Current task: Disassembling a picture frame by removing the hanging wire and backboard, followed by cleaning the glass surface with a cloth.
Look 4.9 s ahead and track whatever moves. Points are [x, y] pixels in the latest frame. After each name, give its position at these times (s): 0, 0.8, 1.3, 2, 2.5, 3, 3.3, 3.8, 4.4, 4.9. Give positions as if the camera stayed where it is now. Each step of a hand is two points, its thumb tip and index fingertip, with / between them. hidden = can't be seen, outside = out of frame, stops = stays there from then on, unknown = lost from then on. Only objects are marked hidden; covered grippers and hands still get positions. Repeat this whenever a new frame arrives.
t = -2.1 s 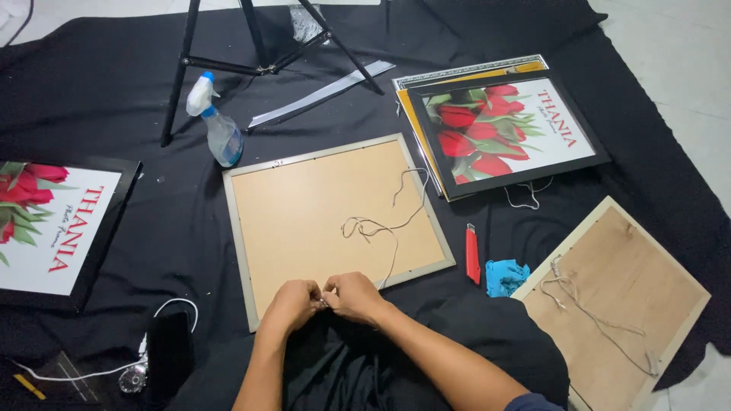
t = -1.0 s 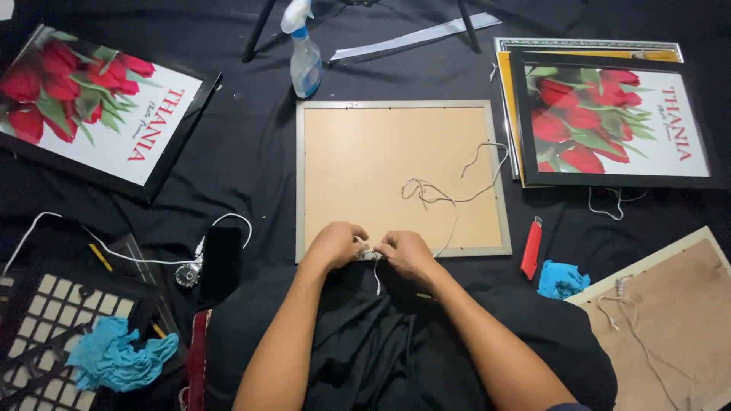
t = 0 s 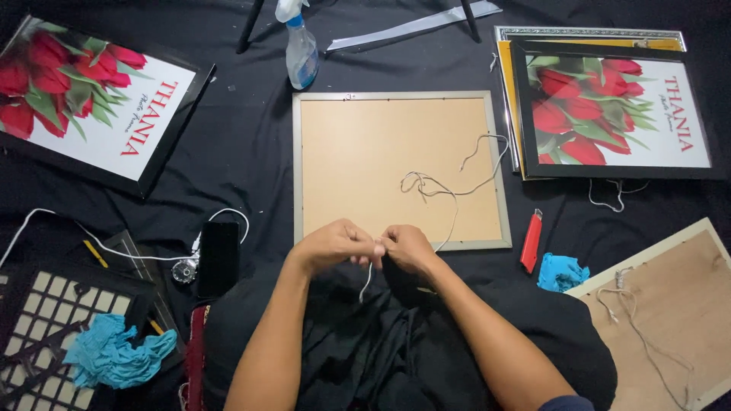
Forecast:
left hand: [378, 255]/[378, 263] [372, 259]/[365, 256] [373, 239]/[373, 237] [369, 243]/[367, 246] [371, 250]/[367, 245] [394, 289]/[393, 289] [362, 239]/[365, 232] [368, 245]/[367, 242] stops

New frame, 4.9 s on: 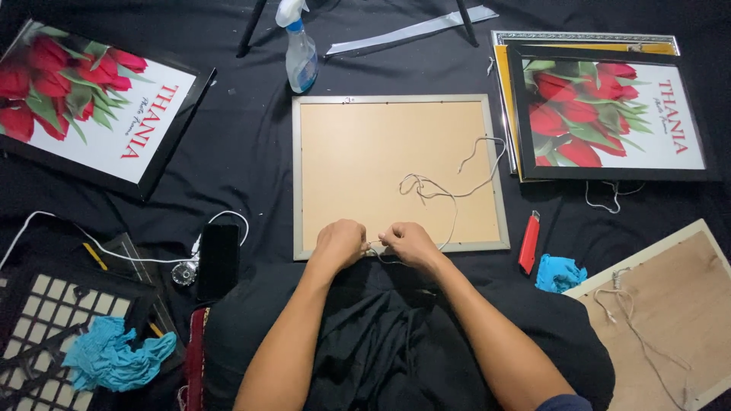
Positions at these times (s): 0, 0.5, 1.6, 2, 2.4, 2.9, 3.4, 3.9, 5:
left hand: [365, 244]/[360, 245] [386, 282]/[384, 283] [363, 250]/[361, 247] [374, 245]/[363, 245] [365, 247]/[357, 253] [387, 301]/[386, 309] [363, 243]/[370, 233] [366, 244]/[361, 244] [382, 290]/[384, 286]

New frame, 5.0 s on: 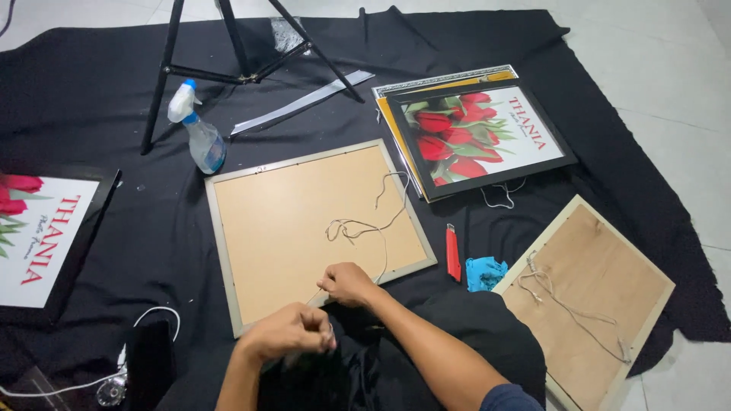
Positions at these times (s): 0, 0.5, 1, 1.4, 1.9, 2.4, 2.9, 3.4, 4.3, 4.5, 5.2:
white hanging string: [368, 229] [368, 231] [365, 234] [318, 254] [373, 302] [349, 303] outside outside [135, 273] stops
left hand: [320, 347]/[321, 343] [305, 300]/[300, 288] [318, 292]/[319, 291] [236, 277]/[238, 274] [324, 354]/[300, 291] [266, 369]/[276, 388] outside/[60, 377] outside [222, 287]/[215, 284] [227, 286]/[217, 285] [230, 299]/[214, 302]
right hand: [321, 283]/[331, 288] [323, 281]/[333, 288] [324, 265]/[326, 273] [354, 234]/[362, 255] [319, 316]/[311, 321] [440, 236]/[437, 237] [346, 270]/[348, 267] [347, 272]/[349, 268] [414, 216]/[416, 211] [427, 239]/[428, 237] [415, 243]/[428, 239]

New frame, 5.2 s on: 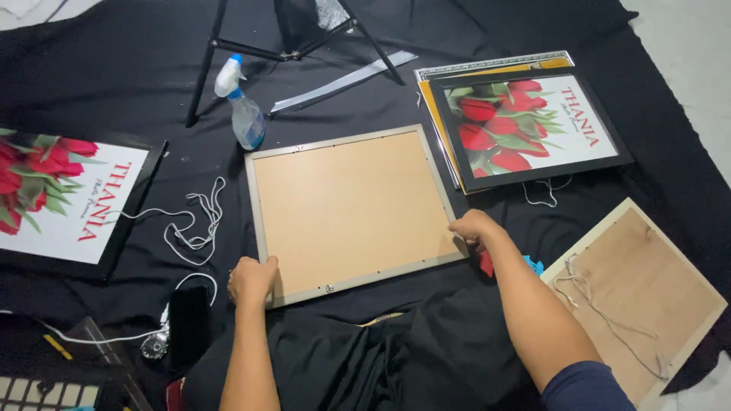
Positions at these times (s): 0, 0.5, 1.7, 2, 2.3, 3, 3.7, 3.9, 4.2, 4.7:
beige-edged picture frame: [354, 212] [359, 214] [355, 205] [355, 207] [352, 205] [348, 205] [340, 201] [337, 200] stops
tan backboard: [354, 212] [357, 220] [353, 221] [351, 224] [348, 222] [344, 221] [336, 215] [333, 213] stops
left hand: [268, 263]/[253, 265] [262, 266]/[252, 278] [327, 267]/[323, 264] [331, 266]/[324, 263] [331, 267]/[322, 259] [333, 265]/[330, 259] [338, 266]/[338, 259] [337, 266]/[337, 259] [336, 264]/[335, 258] [341, 261]/[343, 254]
right hand: [451, 228]/[465, 226] [448, 229]/[466, 229] [454, 230]/[458, 227] [457, 229]/[465, 228] [461, 225]/[467, 226] [458, 222]/[460, 227] [445, 217]/[448, 221] [445, 213]/[443, 221] [447, 214]/[445, 225] [446, 204]/[471, 212]

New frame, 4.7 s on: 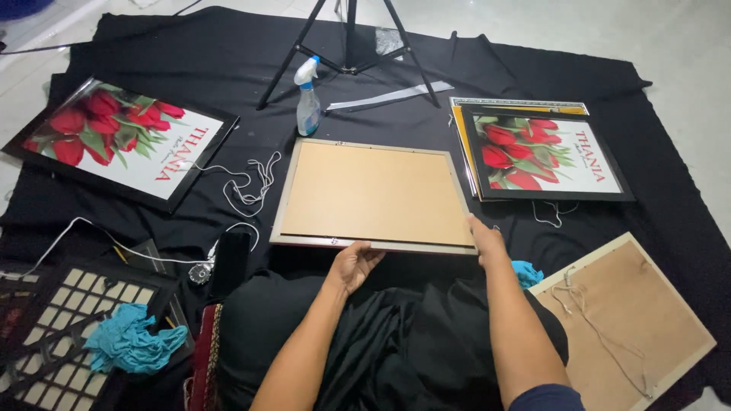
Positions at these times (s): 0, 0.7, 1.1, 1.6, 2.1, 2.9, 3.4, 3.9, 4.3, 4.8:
right hand: [464, 215]/[484, 229] [400, 231]/[405, 223] [399, 230]/[405, 228] [395, 232]/[400, 227] [393, 230]/[399, 222] [390, 234]/[396, 231] [380, 238]/[385, 219] [404, 234]/[404, 222] [410, 238]/[405, 217] [410, 234]/[397, 215]

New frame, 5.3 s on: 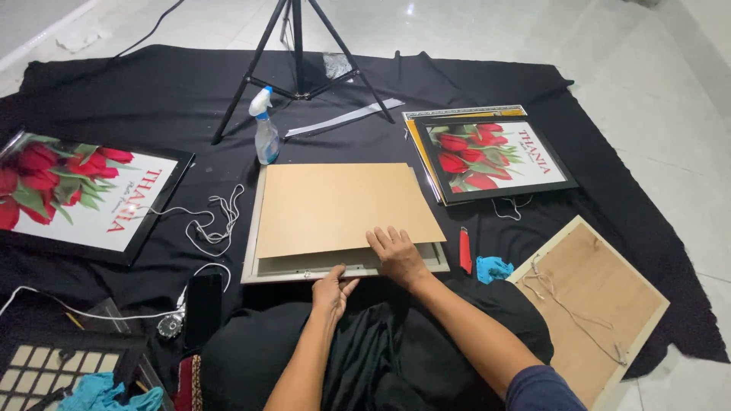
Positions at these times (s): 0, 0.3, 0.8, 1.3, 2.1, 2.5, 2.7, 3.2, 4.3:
tan backboard: [346, 207] [347, 195] [368, 166] [554, 123] [520, 183] [508, 183] stops
left hand: [346, 263]/[340, 269] [339, 267]/[335, 275] [339, 270]/[340, 280] [339, 278]/[335, 287] [327, 285]/[334, 289] [330, 284]/[338, 291] [330, 284]/[337, 291] [329, 283]/[338, 296] [324, 266]/[306, 261]
right hand: [380, 248]/[365, 229] [387, 219]/[372, 207] [438, 174]/[430, 173] [584, 188]/[585, 185] [533, 227]/[530, 219] [517, 223]/[518, 219] [513, 224]/[517, 218] [509, 225]/[510, 218] [406, 252]/[424, 250]

